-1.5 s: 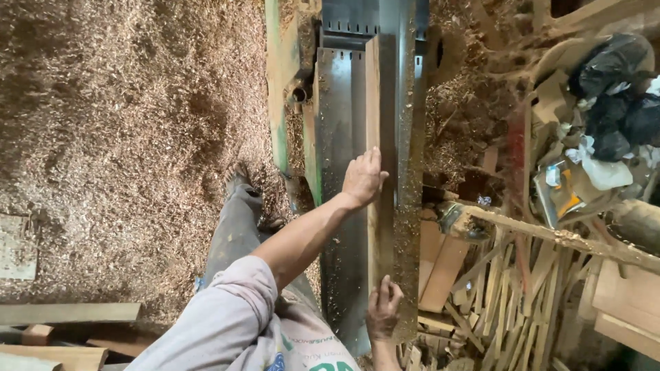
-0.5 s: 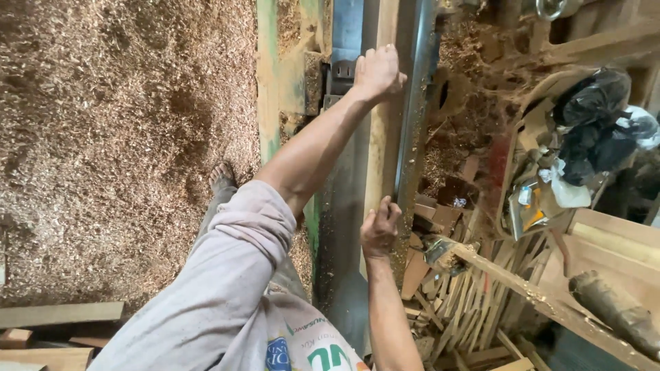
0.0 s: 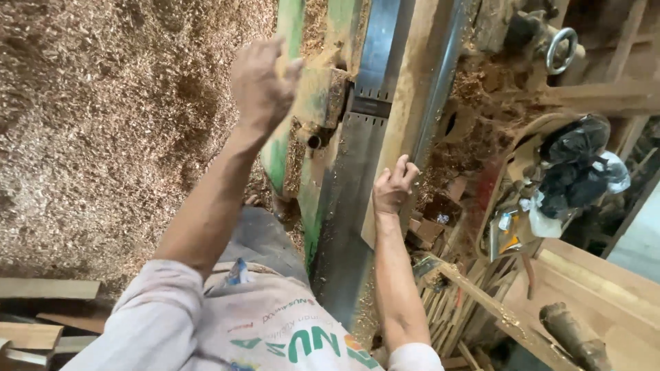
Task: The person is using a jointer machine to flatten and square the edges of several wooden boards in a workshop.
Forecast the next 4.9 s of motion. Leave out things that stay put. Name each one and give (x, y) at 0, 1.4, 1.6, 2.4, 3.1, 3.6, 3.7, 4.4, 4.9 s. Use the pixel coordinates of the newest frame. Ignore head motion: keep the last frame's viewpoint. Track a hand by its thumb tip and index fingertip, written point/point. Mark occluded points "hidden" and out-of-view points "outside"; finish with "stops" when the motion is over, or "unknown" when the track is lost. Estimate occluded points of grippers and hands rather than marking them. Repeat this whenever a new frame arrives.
light tan wooden board: (404, 113) outside outside outside (46, 230) outside outside outside outside
left hand: (300, 61)/(284, 37) (163, 127)/(154, 134) (148, 144)/(137, 155) (212, 157)/(192, 95) outside/(40, 356) outside/(53, 359) outside/(28, 358) outside outside/(48, 360)
right hand: (391, 171)/(406, 156) outside outside (283, 23)/(241, 21) (59, 161)/(48, 169) outside outside outside outside

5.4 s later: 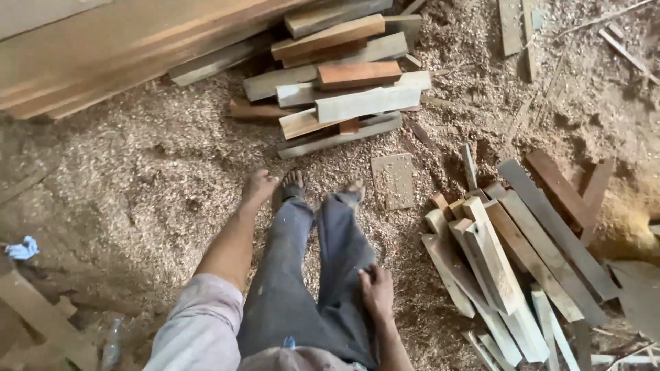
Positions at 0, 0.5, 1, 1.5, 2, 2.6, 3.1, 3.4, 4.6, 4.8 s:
weathered grey wooden board: (353, 109) (353, 109) (365, 101) (371, 160) (365, 228) (400, 352) outside outside outside outside
left hand: (276, 179)/(268, 174) (289, 107)/(273, 107) (323, 116)/(303, 109) (343, 207)/(348, 207) (326, 291)/(331, 264) outside outside outside outside outside
right hand: (362, 273)/(369, 267) (366, 239)/(368, 240) (369, 229)/(368, 233) (362, 177)/(357, 181) (354, 283)/(359, 275) outside outside outside outside outside

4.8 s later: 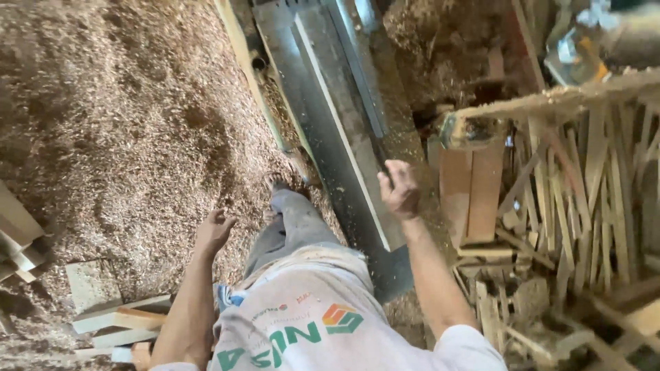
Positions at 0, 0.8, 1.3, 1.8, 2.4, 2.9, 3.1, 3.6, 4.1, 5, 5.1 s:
weathered grey wooden board: (351, 129) (329, 104) (294, 36) outside outside outside outside (110, 56) (124, 196) (208, 150) (218, 155)
left hand: (238, 221)/(224, 215) (244, 284)/(236, 286) (207, 208)/(198, 211) (206, 182)/(199, 190) (166, 98)/(164, 109) (147, 86)/(145, 97) (145, 91)/(144, 100) (76, 58)/(103, 50) (109, 212)/(124, 193) (179, 148)/(188, 142) (183, 148)/(192, 140)
right hand: (380, 174)/(385, 162) (336, 136)/(333, 122) (308, 77)/(305, 60) outside outside outside outside (175, 53)/(170, 85) (264, 154)/(261, 147) (362, 174)/(363, 161) (355, 178)/(359, 161)

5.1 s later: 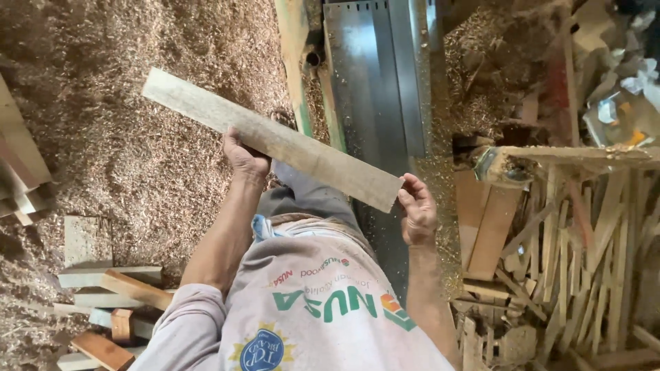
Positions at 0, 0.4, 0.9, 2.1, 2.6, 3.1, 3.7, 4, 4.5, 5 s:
weathered grey wooden board: (273, 140) (270, 158) (234, 142) (258, 57) (297, 27) (390, 127) (389, 122) (389, 111) (382, 87) (377, 32)
left hand: (234, 126)/(244, 120) (234, 146)/(241, 145) (192, 140)/(199, 127) (198, 34)/(230, 23) (276, 22)/(315, 22) (383, 119)/(378, 121) (386, 150)/(391, 123) (385, 143)/(390, 111) (377, 112)/(379, 79) (284, 92)/(265, 68)
right hand: (400, 190)/(406, 174) (363, 175)/(365, 156) (355, 151)/(351, 136) (339, 166)/(342, 142) (351, 161)/(357, 132) (385, 225)/(421, 206) (391, 201)/(400, 184) (390, 185)/(395, 169) (381, 150)/(387, 133) (376, 93)/(383, 76)

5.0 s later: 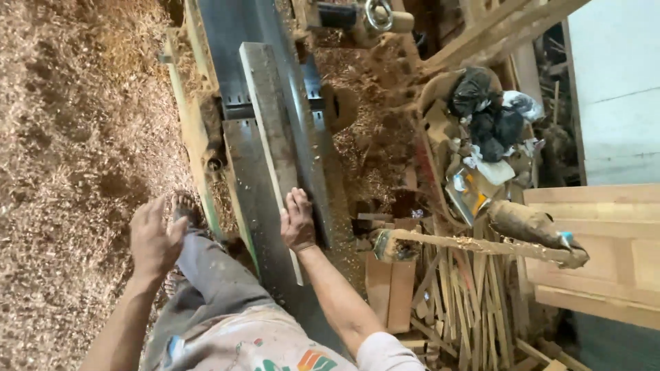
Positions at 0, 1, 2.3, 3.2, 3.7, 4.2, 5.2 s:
weathered grey wooden board: (276, 157) (244, 56) outside (189, 198) (307, 240) (305, 229) (290, 185)
left hand: (185, 221)/(162, 200) (111, 256)/(87, 261) (104, 137)/(95, 139) (147, 191)/(185, 176) (309, 235)/(289, 227) (309, 233)/(297, 218) (297, 189)/(282, 172)
right hand: (282, 208)/(287, 193) (247, 82)/(249, 66) (194, 30)/(216, 27) (276, 310)/(293, 279) (328, 348)/(343, 337) (321, 321)/(341, 303) (303, 243)/(307, 223)

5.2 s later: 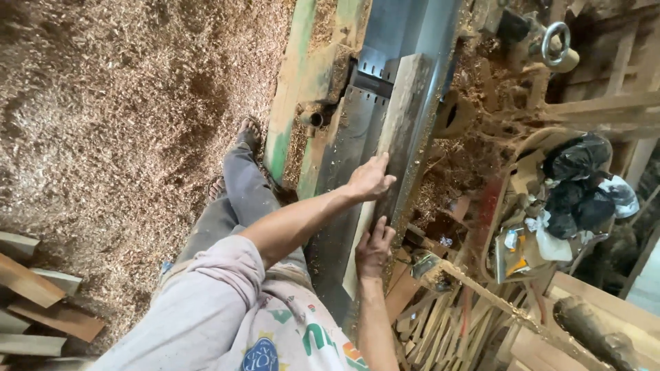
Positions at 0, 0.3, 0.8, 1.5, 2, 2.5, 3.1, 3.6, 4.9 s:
weathered grey wooden board: (386, 173) (400, 112) (419, 13) (428, 4) (381, 189) (376, 213) (400, 114) (424, 19) (375, 225)
left hand: (392, 181)/(384, 157) (316, 147)/(308, 123) (138, 166)/(119, 161) (246, 113)/(233, 91) (387, 191)/(383, 162) (377, 217)/(381, 189) (383, 170)/(386, 140) (218, 128)/(204, 112) (378, 235)/(380, 205)
right hand: (368, 231)/(381, 216) (380, 173)/(395, 157) (419, 44)/(438, 22) (414, 56)/(434, 31) (363, 244)/(381, 231) (358, 275)/(373, 260) (384, 177)/(398, 157) (425, 39)/(440, 15) (354, 288)/(370, 271)

